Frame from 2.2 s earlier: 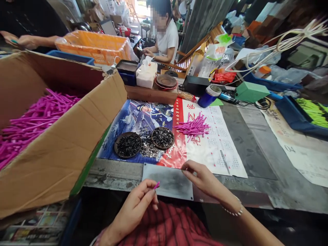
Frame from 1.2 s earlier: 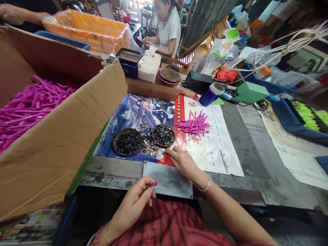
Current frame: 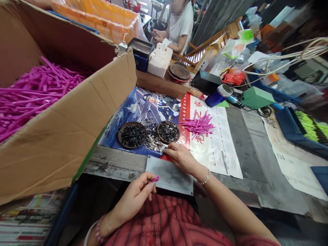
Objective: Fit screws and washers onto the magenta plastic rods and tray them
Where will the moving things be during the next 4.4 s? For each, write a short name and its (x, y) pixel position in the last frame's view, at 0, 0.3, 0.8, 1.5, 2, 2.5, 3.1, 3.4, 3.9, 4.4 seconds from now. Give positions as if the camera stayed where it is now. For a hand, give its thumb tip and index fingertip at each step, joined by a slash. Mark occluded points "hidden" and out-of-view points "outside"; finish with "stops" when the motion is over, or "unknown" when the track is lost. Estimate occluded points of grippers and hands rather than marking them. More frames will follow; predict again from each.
magenta plastic rod: (156, 179) (156, 179) (159, 179) (160, 181) (161, 187) (161, 185) (165, 185) (171, 183) (165, 178) (162, 171)
small black screw: hidden hidden hidden (167, 174) (167, 186) (167, 185) (168, 185) hidden hidden hidden
left hand: (156, 181)/(157, 185) (156, 181)/(157, 185) (159, 181)/(160, 184) (157, 182)/(160, 184) (159, 187)/(161, 190) (157, 187)/(155, 195) (161, 185)/(167, 182) (163, 185)/(173, 182) (165, 180)/(167, 179) (163, 173)/(164, 171)
right hand: (167, 153)/(163, 153) (167, 153)/(167, 156) (165, 156)/(167, 158) (168, 173)/(171, 176) (167, 185)/(169, 189) (166, 189)/(169, 193) (168, 186)/(169, 188) (177, 174)/(178, 176) (176, 152)/(175, 154) (173, 168)/(174, 170)

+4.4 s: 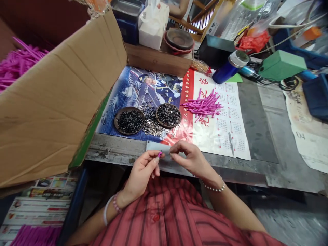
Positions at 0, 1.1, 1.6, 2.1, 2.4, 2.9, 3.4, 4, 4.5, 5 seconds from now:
magenta plastic rod: (159, 155) (159, 152) (161, 153) (163, 158) (165, 161) (167, 166) (169, 160) (171, 154) (166, 157) (167, 158)
small metal washer: (170, 153) (164, 155) (162, 154) hidden hidden hidden hidden hidden hidden hidden
left hand: (160, 158)/(162, 156) (161, 157)/(161, 153) (161, 158)/(162, 155) (163, 161)/(166, 161) (165, 163)/(168, 165) (166, 168)/(169, 167) (166, 157)/(172, 161) (172, 157)/(174, 156) (169, 162)/(166, 158) (165, 163)/(165, 157)
right hand: (171, 152)/(171, 154) (166, 154)/(164, 156) (164, 155)/(163, 155) (165, 154)/(163, 162) (166, 157)/(166, 165) (170, 154)/(185, 142) (203, 154)/(202, 150) (173, 161)/(173, 164) (168, 155)/(167, 163) (168, 158)/(170, 156)

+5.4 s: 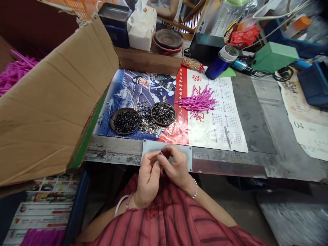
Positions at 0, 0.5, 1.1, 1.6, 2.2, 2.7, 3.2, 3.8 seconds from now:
magenta plastic rod: (161, 154) (160, 159) (159, 160) (149, 167) (148, 171) (132, 181) outside hidden
left hand: (158, 160)/(160, 154) (157, 163)/(160, 160) (154, 166)/(159, 164) (147, 171)/(150, 171) (145, 175)/(149, 174) (135, 184)/(138, 177) (34, 242)/(42, 240) (50, 242)/(57, 238)
right hand: (159, 153)/(160, 155) (166, 151)/(165, 158) (161, 154)/(164, 163) (151, 159)/(155, 165) (149, 164)/(154, 172) (134, 175)/(141, 171) (106, 196)/(116, 191) (129, 189)/(130, 191)

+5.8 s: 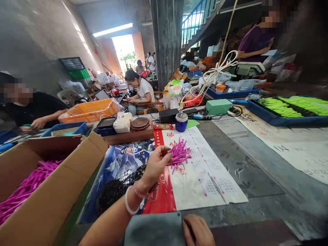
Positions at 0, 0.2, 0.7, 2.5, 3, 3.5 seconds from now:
magenta plastic rod: (170, 152) (157, 200) outside hidden hidden outside
left hand: (173, 150)/(170, 150) (160, 205)/(159, 204) outside unknown
right hand: (186, 221)/(181, 221) (185, 217)/(183, 219) (160, 202)/(158, 203) (125, 168)/(128, 171) (125, 167)/(127, 170) (130, 168)/(130, 163)

